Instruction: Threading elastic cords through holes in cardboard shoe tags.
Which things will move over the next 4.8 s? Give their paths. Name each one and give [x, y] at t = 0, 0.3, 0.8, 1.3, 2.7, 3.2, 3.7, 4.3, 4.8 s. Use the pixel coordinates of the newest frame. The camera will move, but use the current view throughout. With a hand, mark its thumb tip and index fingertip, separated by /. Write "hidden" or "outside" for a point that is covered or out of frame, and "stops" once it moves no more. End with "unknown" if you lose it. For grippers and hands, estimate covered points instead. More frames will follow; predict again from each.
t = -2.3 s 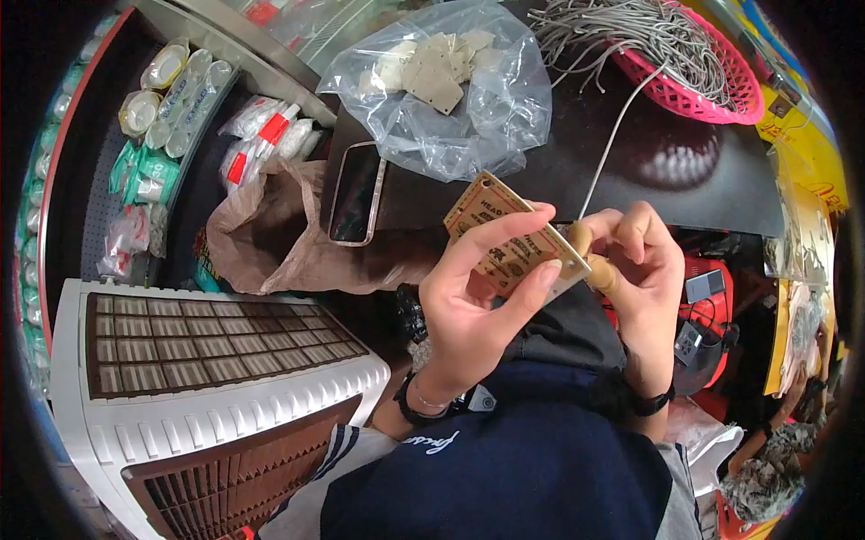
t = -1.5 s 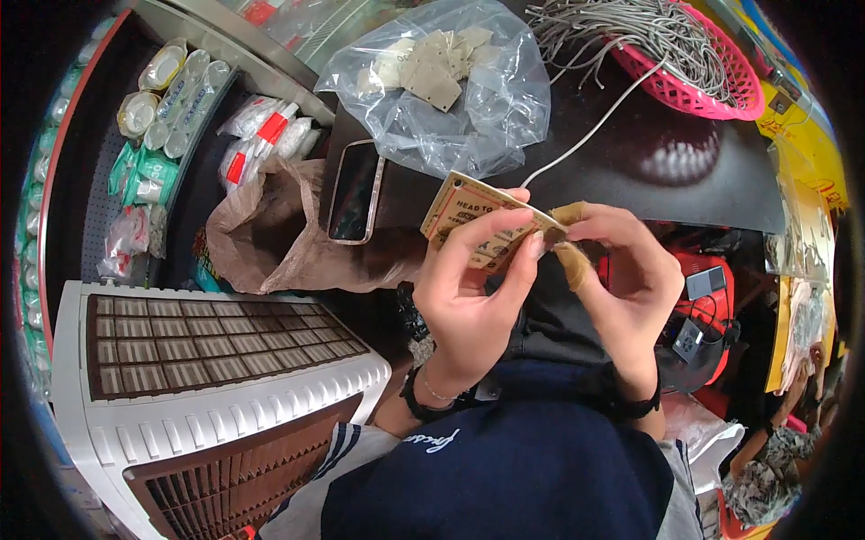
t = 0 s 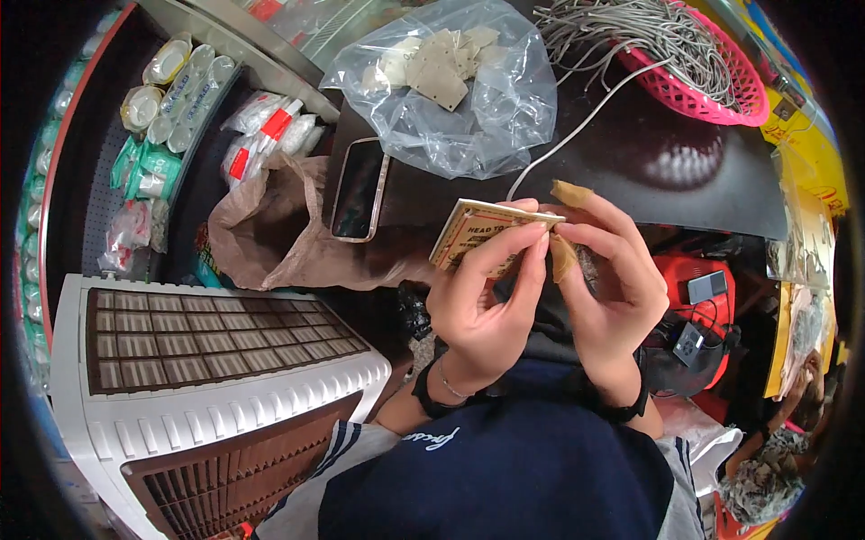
pair of cardboard shoe tags, brown printed and grey: [487, 238] [496, 234] [516, 230] [494, 212] [518, 225] [450, 210] [431, 211] [374, 247] [466, 252]
grey elastic cord: [568, 136] [578, 141] [600, 140] [606, 145] [610, 159] [544, 139] [538, 192] [542, 332] [539, 260]
left hand: [541, 241]/[532, 221] [543, 248]/[537, 223] [554, 240]/[556, 216] [528, 231]/[515, 192] [550, 248]/[533, 204] [485, 219]/[453, 186] [465, 229]/[434, 198] [427, 277]/[349, 234] [515, 269]/[524, 256]
right hand: [555, 246]/[567, 222] [558, 246]/[573, 222] [567, 247]/[584, 217] [587, 233]/[592, 206] [582, 243]/[580, 214] [547, 329]/[547, 316] [651, 165]/[648, 102] [622, 256]/[585, 237] [528, 310]/[543, 273]

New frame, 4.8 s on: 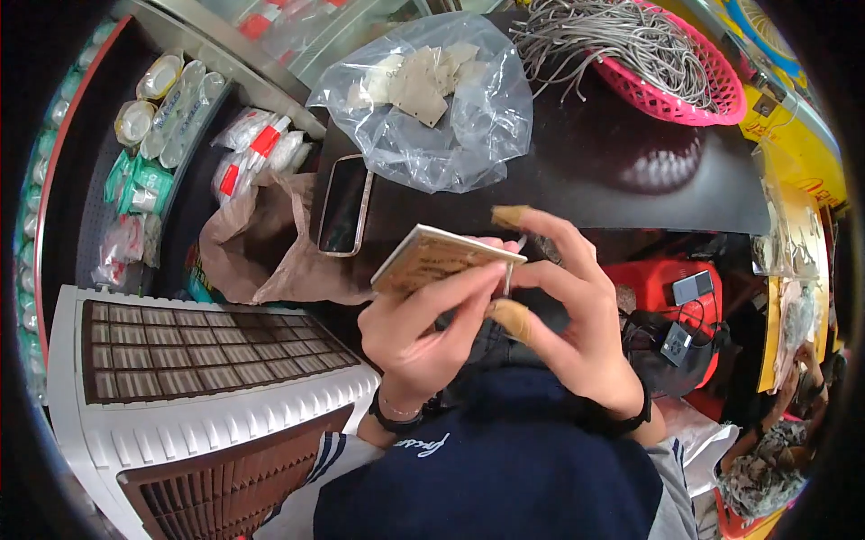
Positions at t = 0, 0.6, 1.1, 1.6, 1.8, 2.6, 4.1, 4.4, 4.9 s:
pair of cardboard shoe tags, brown printed and grey: [441, 262] [306, 222] [254, 237] [257, 237] [260, 235] [468, 249] [446, 239] [463, 256] [530, 284]
grey elastic cord: [511, 267] [511, 301] [422, 264] [423, 264] [422, 266] [528, 277] [560, 261] [596, 265] [581, 215]
left hand: [488, 276]/[495, 263] [331, 215]/[312, 198] [272, 216]/[254, 212] [275, 218]/[249, 209] [288, 219]/[259, 207] [498, 288]/[491, 252] [481, 280]/[443, 200] [494, 301]/[463, 219] [536, 334]/[548, 290]
right hand: [502, 315]/[515, 280] [550, 312]/[546, 342] [556, 310]/[556, 334] [566, 313]/[556, 332] [570, 325]/[549, 315] [553, 285]/[539, 264] [704, 260]/[680, 280] [769, 236]/[750, 196] [564, 263]/[577, 233]

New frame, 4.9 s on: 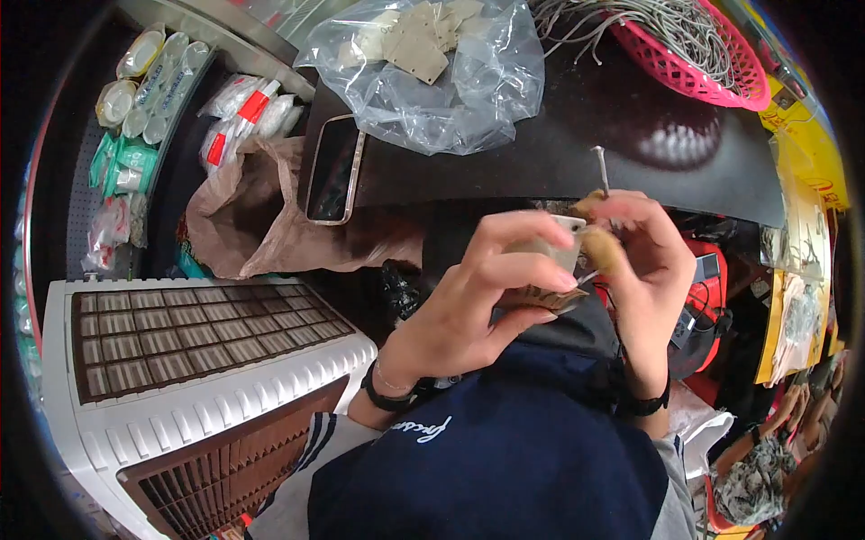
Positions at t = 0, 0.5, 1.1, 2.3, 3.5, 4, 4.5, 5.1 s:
pair of cardboard shoe tags, brown printed and grey: [543, 265] [517, 265] [533, 275] [526, 263] [509, 249] [511, 245] [525, 244] [521, 229]
grey elastic cord: [603, 189] [580, 276] [580, 308] [569, 308] [558, 289] [552, 274] [561, 274] [562, 263]
left hand: [546, 319]/[566, 276] [541, 317]/[505, 250] [554, 333]/[522, 264] [547, 323]/[525, 232] [533, 308]/[505, 208] [528, 287]/[519, 210] [542, 294]/[542, 214] [546, 283]/[527, 187]
right hand: [581, 241]/[598, 208] [599, 260]/[589, 239] [574, 286]/[569, 266] [570, 281]/[588, 241] [563, 259]/[557, 228] [560, 272]/[558, 250] [571, 264]/[566, 238] [572, 233]/[572, 216]

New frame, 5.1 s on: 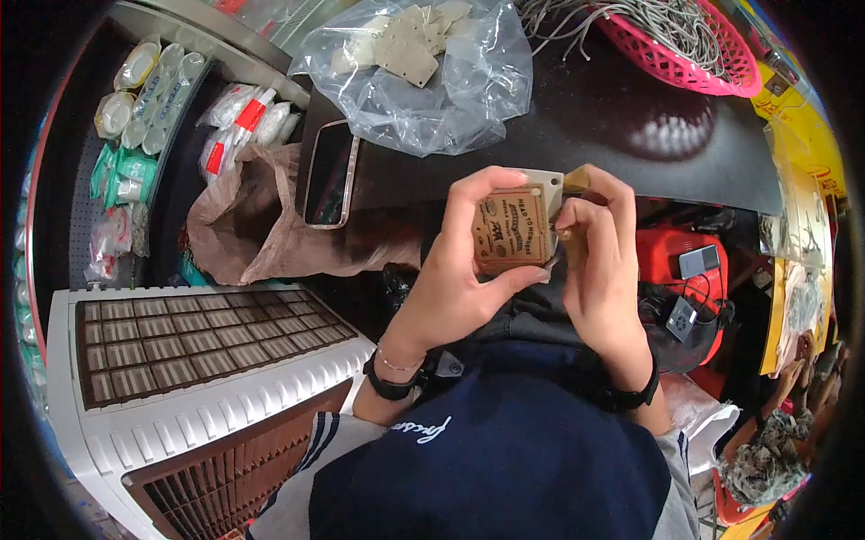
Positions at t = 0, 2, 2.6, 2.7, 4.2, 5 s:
pair of cardboard shoe tags, brown printed and grey: [514, 224] [486, 206] [492, 232] [488, 229] [502, 221] [531, 224]
grey elastic cord: [556, 256] [548, 188] [540, 194] [535, 190] [540, 188] [558, 177]
left hand: [541, 278]/[517, 182] [516, 258]/[464, 163] [523, 286]/[481, 181] [519, 281]/[472, 177] [521, 261]/[507, 175] [534, 256]/[552, 203]
right hand: [565, 226]/[563, 209] [565, 245]/[572, 198] [544, 245]/[549, 217] [538, 254]/[540, 226] [575, 257]/[556, 232] [554, 254]/[563, 233]

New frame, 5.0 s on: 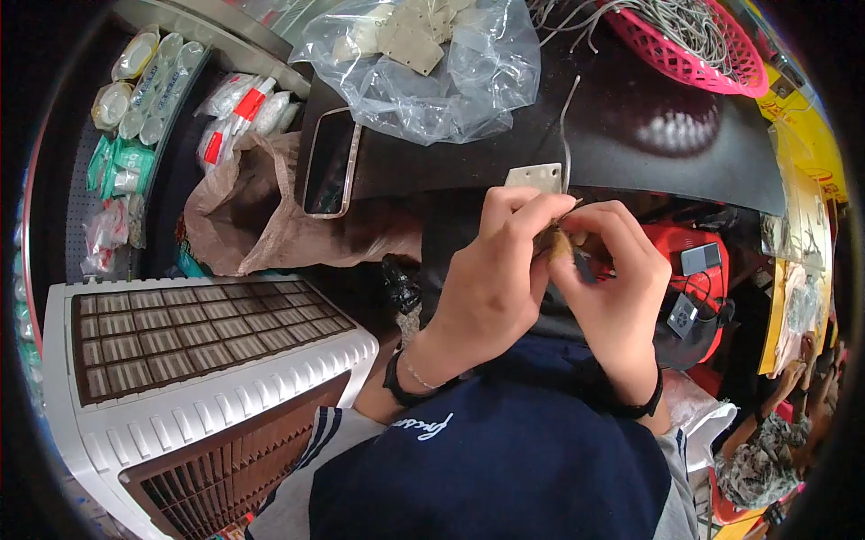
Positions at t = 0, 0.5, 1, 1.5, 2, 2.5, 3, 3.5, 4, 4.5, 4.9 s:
pair of cardboard shoe tags, brown printed and grey: [541, 216] [544, 228] [551, 238] [557, 246] [549, 247] [528, 256] [502, 239] [527, 267] [536, 271] [538, 263] [542, 260]
grey elastic cord: [568, 169] [571, 174] [578, 211] [582, 203] [620, 242] [572, 205] [562, 225] [564, 235] [580, 233] [569, 222] [567, 219]
left hand: [542, 248]/[564, 195] [551, 254]/[545, 198] [540, 258]/[558, 220] [546, 275]/[568, 228] [536, 284]/[553, 238] [548, 297]/[535, 228] [532, 286]/[494, 215] [548, 314]/[525, 251] [555, 313]/[543, 250] [549, 298]/[549, 243] [556, 294]/[549, 240]
right hand: [562, 247]/[572, 226] [568, 241]/[572, 216] [586, 251]/[565, 243] [609, 237]/[598, 229] [793, 214]/[781, 181] [637, 235]/[637, 221] [627, 248]/[622, 234] [592, 237]/[610, 215] [594, 231]/[616, 214] [592, 240]/[583, 211] [595, 237]/[584, 209]

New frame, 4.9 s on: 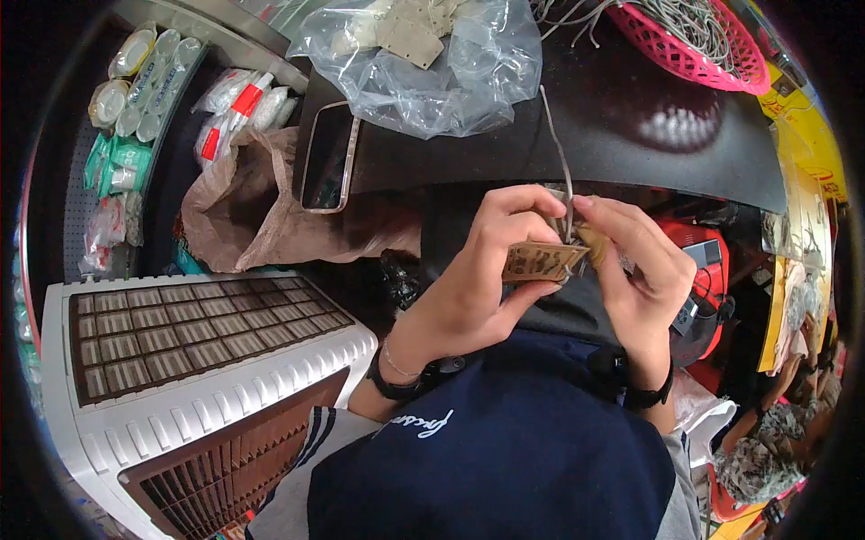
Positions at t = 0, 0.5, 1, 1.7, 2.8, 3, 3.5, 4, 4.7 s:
pair of cardboard shoe tags, brown printed and grey: [543, 255] [556, 253] [553, 239] [553, 272] [547, 228] stops
grey elastic cord: [569, 213] [580, 204] [607, 213] [620, 212] [585, 165] [586, 165] [587, 161] [590, 157] [591, 154]
left hand: [557, 289]/[551, 234] [552, 284]/[565, 237] [541, 272]/[558, 224] [541, 300]/[572, 256] [553, 272]/[547, 193] [556, 269]/[554, 194] [550, 259]/[553, 193] [555, 266]/[550, 194] [557, 263]/[547, 184]
right hand: [597, 231]/[586, 203] [601, 211]/[602, 199] [797, 213]/[787, 179] [659, 171]/[634, 178] [588, 234]/[593, 210] [583, 232]/[595, 212] [590, 220]/[599, 205] [602, 216]/[603, 196] [586, 232]/[602, 211]

